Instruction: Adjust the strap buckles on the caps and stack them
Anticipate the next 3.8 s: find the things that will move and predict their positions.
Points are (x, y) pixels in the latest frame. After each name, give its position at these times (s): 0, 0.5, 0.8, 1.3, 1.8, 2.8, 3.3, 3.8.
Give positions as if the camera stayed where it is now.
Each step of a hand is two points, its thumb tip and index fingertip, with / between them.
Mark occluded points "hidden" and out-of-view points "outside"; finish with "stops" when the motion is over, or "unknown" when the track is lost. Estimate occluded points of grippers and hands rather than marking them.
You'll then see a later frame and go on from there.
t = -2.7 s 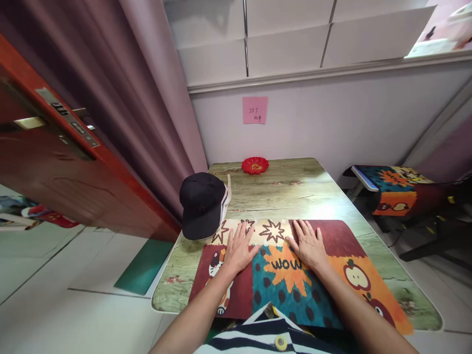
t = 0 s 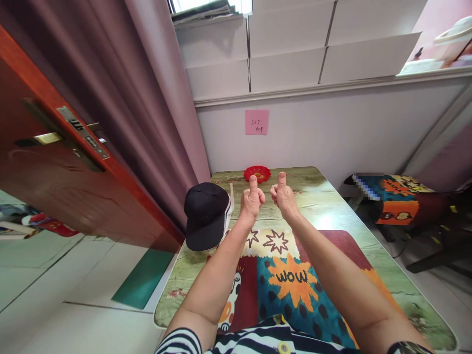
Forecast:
black baseball cap: (206, 214) (206, 214) (206, 214) (206, 214) (206, 214) (210, 212) (267, 214) (278, 216)
left hand: (251, 177)/(263, 202) (253, 182)/(264, 208) (254, 183)/(265, 209) (269, 219)/(267, 226) (266, 254)/(261, 237) (206, 207)/(188, 200) (264, 215)/(244, 201) (278, 242)/(263, 225)
right hand: (283, 177)/(274, 197) (284, 183)/(276, 203) (290, 183)/(281, 202) (281, 203)/(281, 211) (286, 227)/(287, 233) (287, 228)/(288, 234) (290, 231)/(280, 223) (294, 222)/(294, 209)

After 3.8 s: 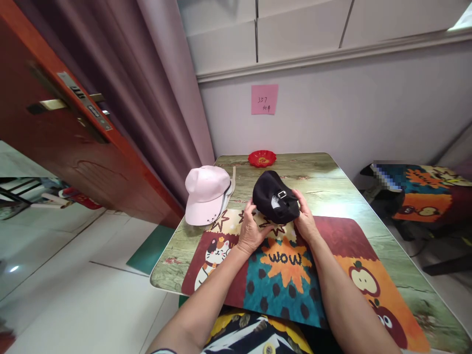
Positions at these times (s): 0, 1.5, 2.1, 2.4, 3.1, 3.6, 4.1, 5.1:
black baseball cap: (275, 198) (274, 201) (273, 207) (274, 208) (274, 207) (272, 207) (263, 210) (257, 214)
left hand: (271, 223)/(256, 205) (264, 226)/(276, 210) (262, 212)/(270, 210) (266, 211)/(272, 211) (281, 216)/(285, 211) (267, 208)/(266, 201) (261, 214)/(260, 205) (254, 223)/(254, 212)
right hand: (291, 205)/(293, 192) (290, 208)/(282, 204) (293, 208)/(286, 209) (283, 214)/(280, 211) (283, 212)/(286, 221) (293, 197)/(288, 201) (268, 205)/(268, 217) (256, 217)/(263, 231)

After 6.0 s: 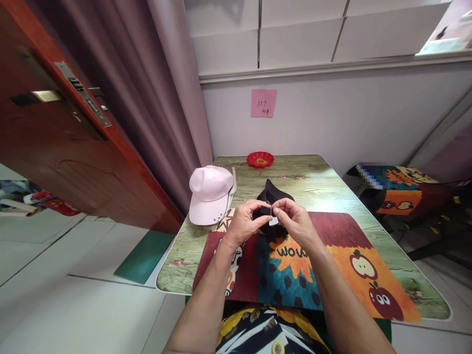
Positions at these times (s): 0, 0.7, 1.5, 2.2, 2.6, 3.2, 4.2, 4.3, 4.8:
left hand: (270, 217)/(270, 209) (268, 207)/(270, 206) (271, 200)/(267, 188) (270, 207)/(261, 201) (274, 213)/(268, 208) (276, 215)/(276, 212) (279, 213)/(274, 211) (278, 215)/(274, 211) (277, 217)/(276, 213)
right hand: (274, 209)/(274, 211) (271, 213)/(269, 203) (273, 209)/(272, 201) (287, 204)/(281, 197) (272, 208)/(266, 204) (284, 199)/(281, 208) (279, 208)/(282, 212) stops

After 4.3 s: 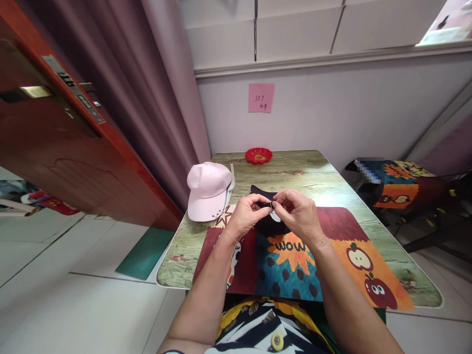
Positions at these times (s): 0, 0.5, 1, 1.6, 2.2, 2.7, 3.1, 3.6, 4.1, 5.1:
right hand: (277, 205)/(279, 207) (276, 204)/(280, 209) (276, 205)/(279, 209) (275, 207)/(279, 211) (274, 204)/(276, 205) (277, 207)/(277, 211) (277, 203)/(277, 207) (276, 202)/(277, 207) (275, 203)/(277, 209) (275, 202)/(268, 198)

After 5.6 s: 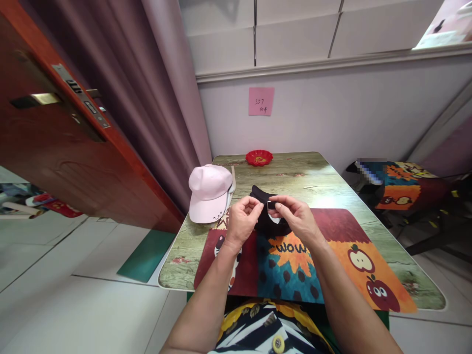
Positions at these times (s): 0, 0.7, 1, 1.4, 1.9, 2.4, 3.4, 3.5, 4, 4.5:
black baseball cap: (271, 211) (270, 212) (270, 212) (269, 211) (268, 212) (268, 212) (270, 187) (268, 192) (267, 188) (264, 185)
left hand: (263, 205)/(259, 209) (269, 209)/(264, 211) (268, 208)/(264, 212) (262, 205)/(259, 209) (253, 204)/(251, 206) (260, 206)/(261, 204) (266, 169)/(263, 172) (263, 182)/(260, 185) (266, 167)/(261, 171) (262, 178)/(260, 181)
right hand: (275, 202)/(270, 200) (272, 211)/(269, 200) (270, 211)/(265, 204) (270, 209)/(267, 203) (271, 208)/(268, 201) (277, 205)/(271, 200) (280, 174)/(279, 177) (275, 185)/(273, 186) (268, 172)/(266, 177) (266, 178)/(267, 186)

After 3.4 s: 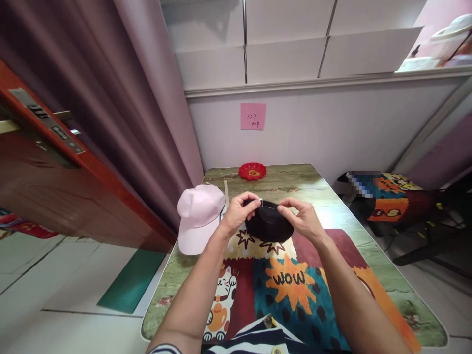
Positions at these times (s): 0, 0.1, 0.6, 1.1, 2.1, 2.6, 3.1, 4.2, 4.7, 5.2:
left hand: (263, 201)/(260, 202) (261, 212)/(257, 214) (263, 194)/(257, 197) (259, 208)/(256, 209) (261, 219)/(259, 212) (261, 220)/(259, 213) (261, 221)/(260, 214) (258, 221)/(257, 214) (252, 217)/(251, 207) (256, 216)/(261, 209)
right hand: (279, 207)/(277, 207) (273, 217)/(271, 215) (265, 198)/(263, 203) (263, 208)/(265, 214) (262, 212)/(264, 216) (260, 213)/(262, 220) (261, 215)/(263, 221) (257, 220)/(255, 210) (255, 220)/(253, 212) (258, 219)/(256, 208)

